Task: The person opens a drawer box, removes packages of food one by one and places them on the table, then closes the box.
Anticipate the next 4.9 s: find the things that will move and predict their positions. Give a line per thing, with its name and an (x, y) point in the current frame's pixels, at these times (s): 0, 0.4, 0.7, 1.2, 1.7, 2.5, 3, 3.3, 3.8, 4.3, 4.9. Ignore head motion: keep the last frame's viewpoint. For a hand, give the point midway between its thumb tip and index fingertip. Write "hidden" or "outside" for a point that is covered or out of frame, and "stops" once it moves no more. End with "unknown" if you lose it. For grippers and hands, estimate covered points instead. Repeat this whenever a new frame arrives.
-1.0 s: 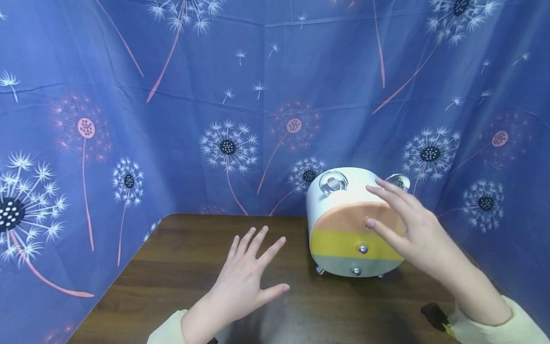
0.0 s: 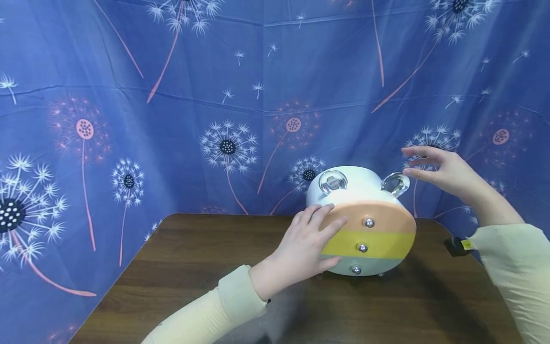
left hand: (350, 240) (368, 228) (379, 225) (386, 230) (384, 226) (382, 228) (383, 229) (384, 230) (385, 229) (386, 232) (386, 234)
right hand: (413, 159) (408, 168) (406, 172) (398, 177) (395, 178) (394, 178) (396, 179) stops

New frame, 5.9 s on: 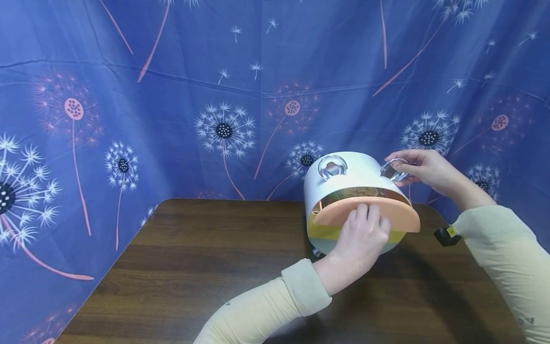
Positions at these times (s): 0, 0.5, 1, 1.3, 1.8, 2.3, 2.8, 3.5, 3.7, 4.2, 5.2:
peach top drawer: (374, 205) (371, 209) (372, 213) (373, 218) (375, 224) (375, 225) (375, 229) stops
left hand: (386, 223) (389, 227) (393, 233) (395, 237) (400, 245) (407, 243) (407, 223) (392, 198) (387, 193) (380, 199) (372, 215)

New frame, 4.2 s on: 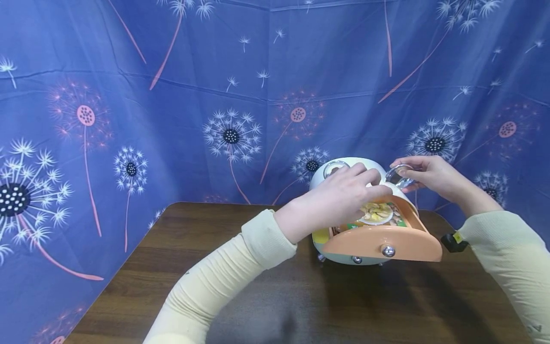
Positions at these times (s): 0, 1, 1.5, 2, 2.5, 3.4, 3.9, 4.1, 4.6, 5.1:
left hand: (385, 204) (378, 220) (380, 228) (381, 234) (384, 239) (386, 236) (387, 230) (387, 225) (382, 211) (386, 209)

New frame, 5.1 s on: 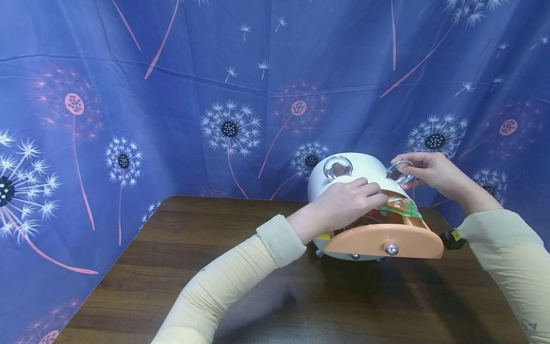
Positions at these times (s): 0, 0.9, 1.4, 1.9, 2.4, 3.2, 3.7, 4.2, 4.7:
green and yellow food packet: (396, 206) (403, 204) (411, 206) (417, 205) (418, 198) (393, 183) (369, 177) (346, 172) (324, 169)
left hand: (389, 206) (393, 200) (399, 201) (402, 198) (405, 195) (373, 178) (350, 176) (331, 174) (307, 171)

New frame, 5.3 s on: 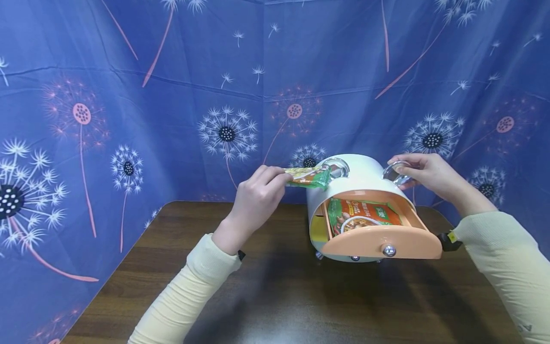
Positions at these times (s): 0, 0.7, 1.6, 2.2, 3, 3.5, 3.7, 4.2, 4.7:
green and yellow food packet: (303, 177) (293, 183) (284, 191) (277, 197) (274, 206) (273, 213) (273, 215) (272, 223) (272, 225)
left hand: (291, 180) (282, 187) (275, 195) (271, 202) (270, 209) (270, 215) (270, 217) (270, 222) (271, 227)

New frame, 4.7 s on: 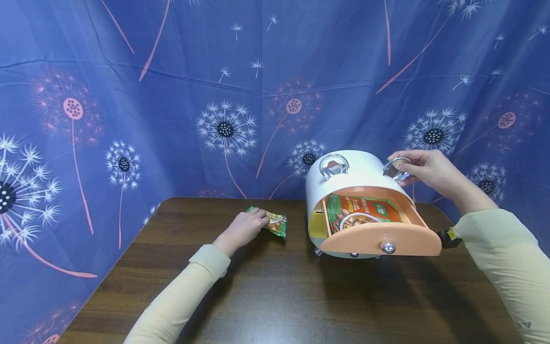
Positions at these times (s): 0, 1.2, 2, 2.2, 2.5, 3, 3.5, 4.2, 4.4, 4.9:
left hand: (270, 223) (267, 241) (270, 235) (269, 234) (272, 231) (277, 224) (281, 216) (298, 204) (301, 202) (311, 194)

